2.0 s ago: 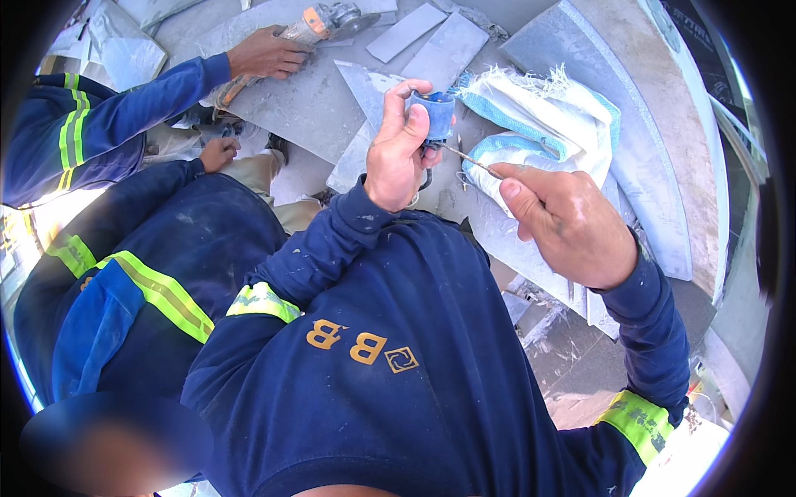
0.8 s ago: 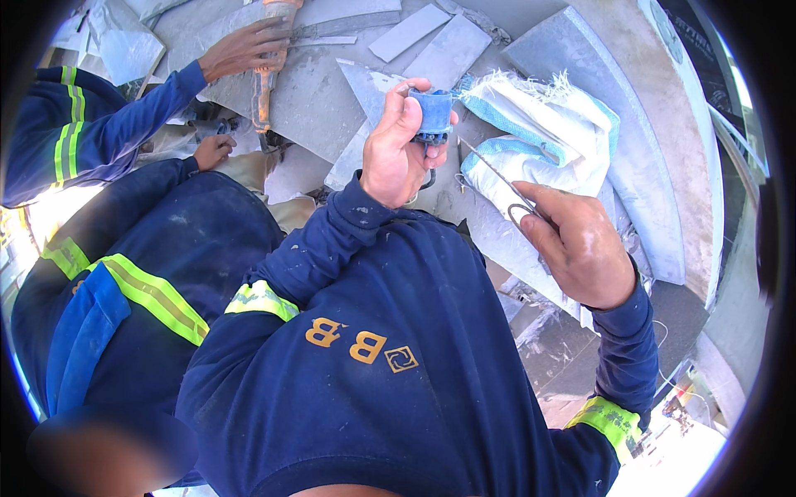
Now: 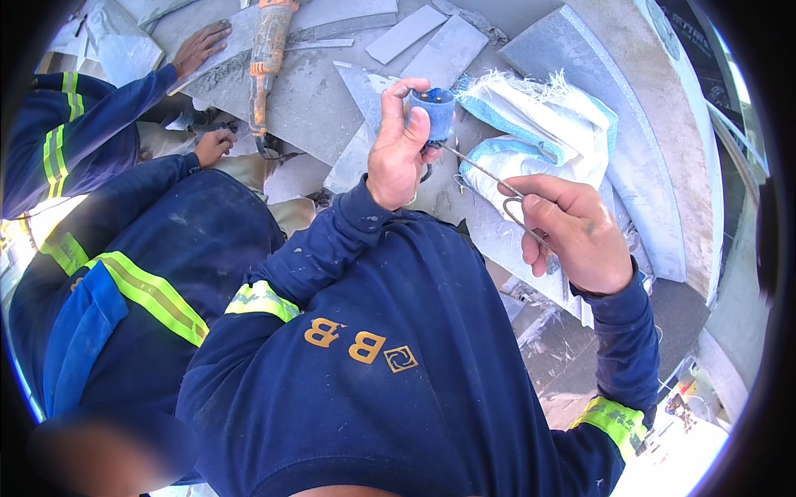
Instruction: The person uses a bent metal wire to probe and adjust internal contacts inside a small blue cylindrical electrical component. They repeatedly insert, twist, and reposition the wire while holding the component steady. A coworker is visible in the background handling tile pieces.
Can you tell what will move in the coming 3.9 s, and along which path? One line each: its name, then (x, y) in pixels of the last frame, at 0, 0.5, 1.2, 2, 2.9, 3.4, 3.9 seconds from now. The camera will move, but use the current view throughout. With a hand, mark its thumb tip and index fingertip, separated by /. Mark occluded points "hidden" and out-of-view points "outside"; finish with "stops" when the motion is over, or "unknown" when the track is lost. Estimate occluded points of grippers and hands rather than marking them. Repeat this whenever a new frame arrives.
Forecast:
blue cylindrical electrical plug with cable: (434, 117) (429, 115) (432, 114) (428, 106) (418, 100) (420, 107) (430, 109)
bent metal wire tool: (515, 198) (513, 193) (514, 192) (508, 179) (474, 168) (447, 144) (477, 119)
left hand: (414, 104)/(422, 83) (405, 103)/(417, 80) (409, 106)/(419, 83) (404, 92)/(418, 77) (391, 84)/(409, 83) (394, 91)/(421, 94) (416, 96)/(411, 94)
right hand: (529, 203)/(504, 197) (525, 198)/(501, 188) (528, 193)/(502, 186) (520, 201)/(500, 160) (478, 156)/(494, 145) (437, 139)/(446, 130) (454, 117)/(456, 120)

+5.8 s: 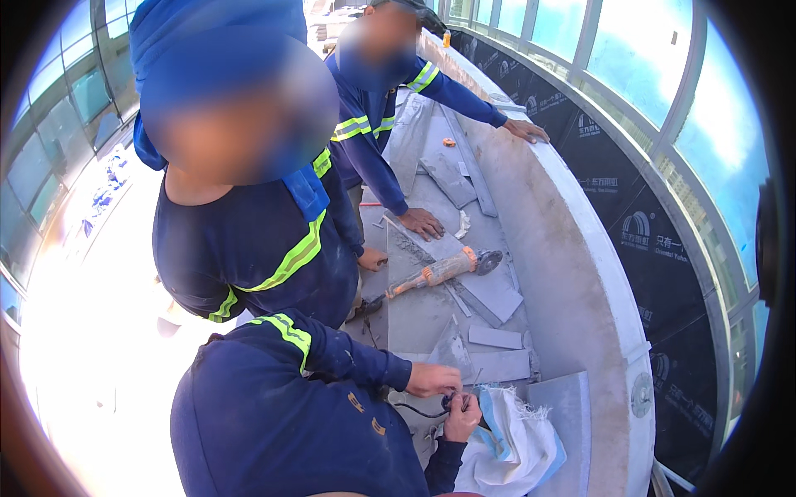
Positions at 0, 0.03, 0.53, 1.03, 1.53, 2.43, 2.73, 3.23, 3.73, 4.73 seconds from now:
blue cylindrical electrical plug with cable: (449, 401) (448, 402) (456, 379) (453, 385) (457, 376) (454, 384) (453, 384) (461, 378) (451, 385) (455, 374)
bent metal wire tool: hidden hidden (461, 384) (464, 386) (479, 383) (486, 385) (484, 382) (484, 385) (485, 388) (483, 396)
left hand: (449, 392)/(453, 389) (447, 394)/(452, 391) (456, 371)/(454, 370) (454, 375)/(453, 376) (463, 370)/(464, 370) (461, 376)/(466, 375) (463, 374)/(466, 372) (462, 369)/(470, 367) (468, 371)/(467, 373) (454, 352)/(468, 364)
right hand: (456, 394)/(453, 397) (455, 396)/(453, 399) (458, 380)/(462, 380) (458, 384)/(462, 382) (465, 374)/(466, 373) (470, 379)/(464, 380) (468, 377)/(462, 381) (465, 377)/(463, 378) (467, 378)/(462, 381) (465, 381)/(472, 380)

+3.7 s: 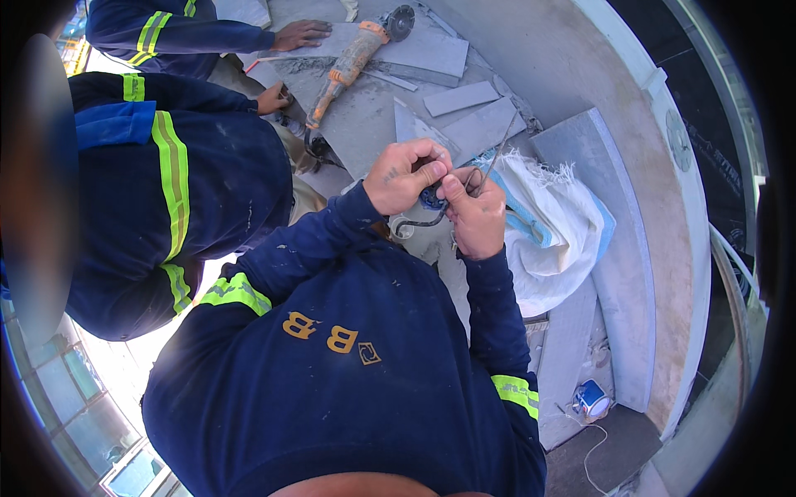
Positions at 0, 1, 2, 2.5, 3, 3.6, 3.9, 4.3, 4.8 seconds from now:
blue cylindrical electrical plug with cable: (433, 195) (433, 174) (424, 170) (404, 165) (400, 172) (403, 177) (403, 179) (405, 170) (402, 168)
bent metal wire tool: (479, 179) (482, 191) (479, 206) (484, 221) (504, 254) (514, 172) (506, 160) (513, 165) (520, 191)
left hand: (444, 167)/(445, 168) (415, 148)/(443, 153) (399, 147)/(436, 159) (391, 139)/(421, 169) (387, 139)/(407, 153) (395, 146)/(419, 179) (396, 154)/(418, 185) (398, 135)/(422, 175) (387, 134)/(403, 149)
right hand: (447, 176)/(444, 182) (447, 181)/(455, 175) (447, 189)/(452, 182) (478, 240)/(481, 198) (515, 259)/(492, 220) (495, 170)/(493, 161) (485, 155)/(489, 153) (486, 165)/(494, 160) (480, 189)/(502, 181)

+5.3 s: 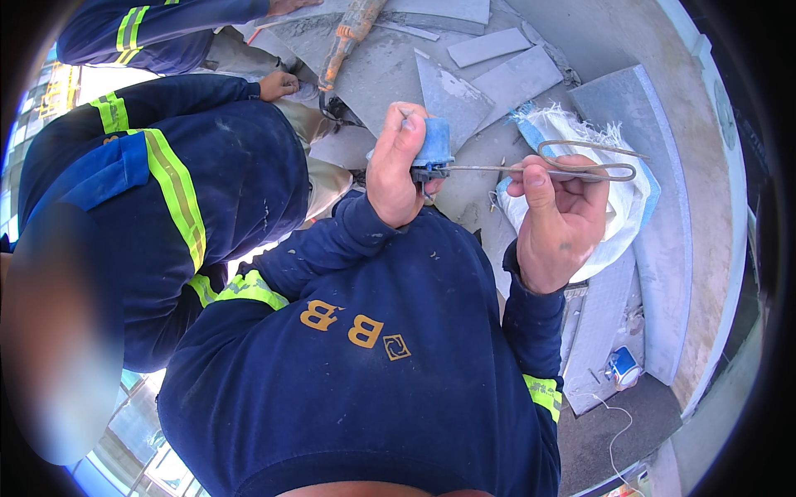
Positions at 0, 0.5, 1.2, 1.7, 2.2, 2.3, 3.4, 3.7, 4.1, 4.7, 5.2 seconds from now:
blue cylindrical electrical plug with cable: (432, 149) (435, 148) (434, 147) (443, 148) (450, 145) (451, 144) (450, 143) (449, 140) (447, 143) (452, 136) (449, 145)
bent metal wire tool: (572, 166) (576, 168) (577, 182) (580, 169) (587, 154) (587, 153) (595, 163) (594, 161) (587, 177) (590, 175) (586, 167)
left hand: (408, 113)/(425, 125) (408, 113)/(426, 126) (403, 112)/(424, 124) (411, 110)/(436, 123) (421, 107)/(452, 127) (421, 107)/(451, 127) (414, 104)/(449, 115) (414, 102)/(447, 117) (413, 108)/(443, 121) (417, 99)/(445, 111) (415, 108)/(443, 122)
right hand: (531, 171)/(560, 159) (541, 169)/(567, 154) (536, 168)/(569, 146) (510, 158)/(537, 131) (518, 151)/(577, 107) (518, 152)/(573, 104) (531, 167)/(570, 111) (502, 159)/(556, 105) (505, 163)/(569, 125) (523, 156)/(569, 117) (491, 163)/(528, 127)

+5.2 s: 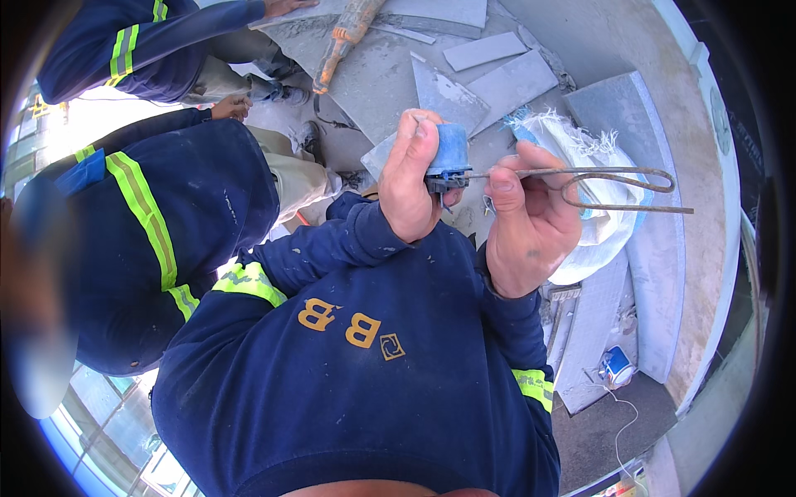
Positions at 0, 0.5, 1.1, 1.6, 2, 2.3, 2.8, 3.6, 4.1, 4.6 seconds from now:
blue cylindrical electrical plug with cable: (448, 155) (439, 163) (431, 168) (421, 134) (420, 132) (410, 102) (403, 110) outside hidden hidden
bent metal wire tool: (588, 181) (579, 170) (571, 195) (607, 196) (591, 200) (590, 210) (594, 235) hidden hidden hidden
left hand: (413, 117)/(441, 132) (405, 128)/(431, 136) (405, 129)/(435, 147) (406, 105)/(447, 137) (399, 104)/(435, 124) (438, 118)/(412, 94) (421, 118)/(400, 103) unknown
right hand: (492, 176)/(530, 140) (486, 177)/(545, 140) (481, 193)/(529, 155) (569, 190)/(605, 166) (553, 196)/(583, 175) (551, 210)/(577, 192) (550, 223)/(573, 212) unknown

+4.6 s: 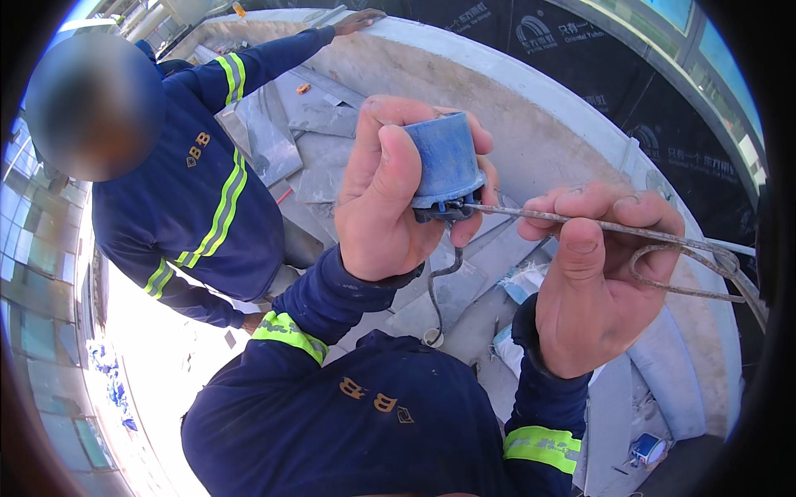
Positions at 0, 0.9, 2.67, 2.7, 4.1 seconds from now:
blue cylindrical electrical plug with cable: (444, 165) hidden (365, 124) (363, 124) (342, 175)
bent metal wire tool: (647, 242) (617, 182) (467, 105) (459, 109) (550, 204)
right hand: (583, 233)/(626, 196) (544, 190)/(603, 137) (428, 143)/(435, 126) (415, 147)/(421, 133) (525, 214)/(520, 206)

